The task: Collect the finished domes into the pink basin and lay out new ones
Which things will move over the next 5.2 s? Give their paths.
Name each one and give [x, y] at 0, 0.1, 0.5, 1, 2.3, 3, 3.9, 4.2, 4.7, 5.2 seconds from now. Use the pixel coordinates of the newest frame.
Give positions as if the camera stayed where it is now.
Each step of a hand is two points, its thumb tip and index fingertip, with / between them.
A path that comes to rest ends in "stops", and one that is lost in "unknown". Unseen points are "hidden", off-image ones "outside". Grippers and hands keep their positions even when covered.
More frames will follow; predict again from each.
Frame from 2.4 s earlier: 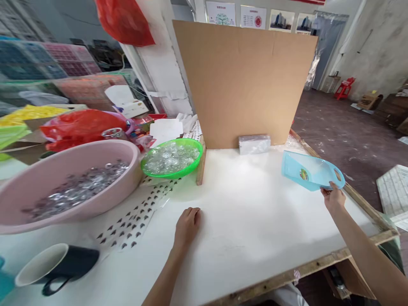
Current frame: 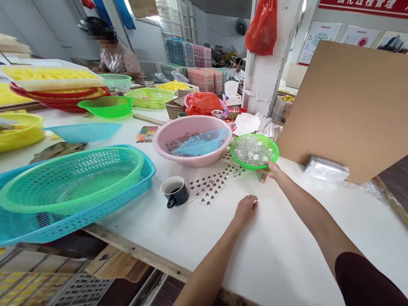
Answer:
round green plastic basket: [254, 151] [257, 153] [294, 184] [314, 194] [312, 191] [315, 183] [293, 169] [289, 162] [261, 137] [258, 139]
pile of clear domes: [253, 151] [256, 154] [291, 185] [310, 196] [297, 221] [285, 256] stops
left hand: [255, 202]/[258, 202] [253, 198]/[256, 196] [248, 188]/[252, 188] [262, 196]/[265, 192] [265, 198]/[268, 191] [267, 199]/[270, 194] [270, 203]/[270, 196] stops
right hand: [263, 159]/[264, 160] [269, 164]/[270, 163] [313, 201]/[312, 197] [333, 217]/[334, 213] [332, 213]/[333, 211] [332, 206]/[331, 201] [302, 187]/[303, 184] [299, 181]/[300, 178] [269, 148]/[270, 147] unknown

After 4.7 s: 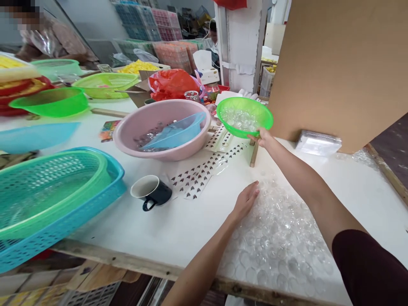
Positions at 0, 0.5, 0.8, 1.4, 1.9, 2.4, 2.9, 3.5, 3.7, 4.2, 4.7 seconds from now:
pile of clear domes: [277, 238] [277, 238] [277, 238] [278, 224] [302, 229] [314, 232] [307, 226] [300, 221] [296, 226] [305, 222] [311, 226]
left hand: [258, 189]/[259, 182] [258, 190]/[261, 182] [259, 190]/[261, 183] [265, 200]/[265, 189] [299, 226]/[297, 210] [310, 255]/[312, 229] [311, 255]/[315, 231] [334, 254]/[342, 235] [341, 261]/[345, 242] [357, 231]/[363, 221] [356, 218]/[352, 222]

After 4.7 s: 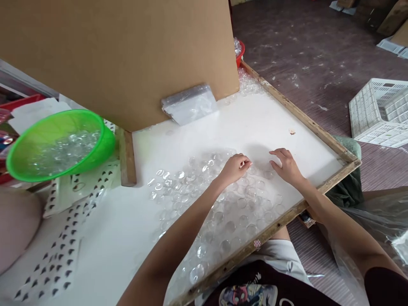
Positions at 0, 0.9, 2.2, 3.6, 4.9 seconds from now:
left hand: [250, 163]/[251, 168] [269, 174]/[275, 165] [257, 178]/[262, 173] [260, 192]/[266, 185] [255, 169]/[261, 166]
right hand: [271, 162]/[267, 155] [283, 166]/[279, 160] [289, 177]/[283, 176] [270, 191]/[263, 188] [271, 186]/[265, 183]

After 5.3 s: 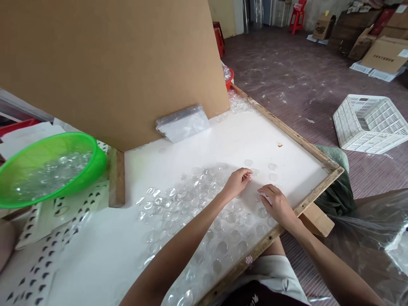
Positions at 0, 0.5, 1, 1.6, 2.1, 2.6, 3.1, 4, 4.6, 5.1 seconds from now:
left hand: [250, 179]/[253, 175] [242, 177]/[247, 171] [236, 168]/[241, 166] [239, 179]/[242, 178] [247, 180]/[251, 177] [249, 183]/[253, 181] [257, 173]/[258, 178] [255, 198]/[261, 192] [250, 195]/[257, 191] [259, 196]/[258, 174]
right hand: [263, 196]/[256, 193] [256, 192]/[250, 183] [251, 183]/[245, 177] [251, 178]/[247, 179] [256, 177]/[253, 179] [267, 171]/[264, 170] [273, 186]/[268, 185] [263, 198]/[259, 197] [264, 195]/[261, 192] [291, 186]/[288, 180]

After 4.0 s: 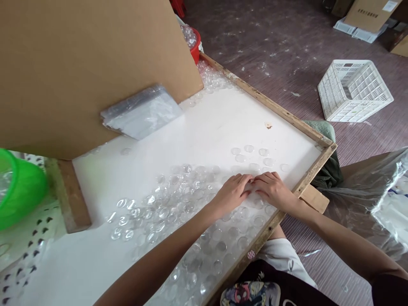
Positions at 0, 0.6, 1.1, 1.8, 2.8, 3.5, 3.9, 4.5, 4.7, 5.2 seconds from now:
left hand: [248, 190]/[254, 183] [243, 188]/[250, 182] [253, 188]/[249, 163] [269, 160]/[262, 138] [258, 202]/[259, 202] [235, 175]/[249, 172] [249, 181]/[255, 178] [258, 186]/[260, 173] [261, 178]/[252, 154] [247, 152]/[232, 135]
right hand: [257, 189]/[253, 188] [258, 185]/[254, 182] [285, 172]/[282, 166] [290, 167]/[285, 165] [268, 196]/[263, 196] [273, 179]/[266, 180] [263, 196]/[260, 193] [274, 175]/[270, 168] [274, 175]/[269, 171] [272, 176]/[269, 173]

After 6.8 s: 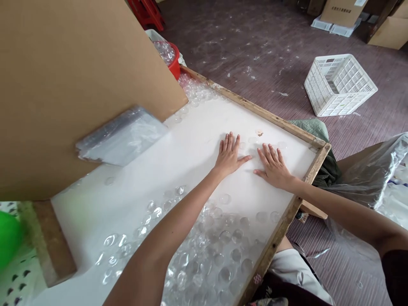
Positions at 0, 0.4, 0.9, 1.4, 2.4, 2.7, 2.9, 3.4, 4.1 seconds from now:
pile of clear domes: [185, 247] [185, 247] [187, 265] [187, 290] stops
left hand: [251, 157]/[238, 136] [232, 152]/[228, 136] [222, 200]/[213, 178] [235, 175]/[240, 171] [203, 196]/[200, 189] [225, 183]/[225, 178] [222, 177]/[226, 173] [233, 197]/[237, 196] [226, 190]/[231, 187]
right hand: [252, 172]/[257, 150] [252, 177]/[255, 152] [237, 230]/[233, 197] [244, 200]/[240, 188] [246, 195]/[243, 187] [247, 195]/[243, 186] [248, 195]/[240, 185] [249, 195]/[242, 190] [251, 191]/[248, 180]

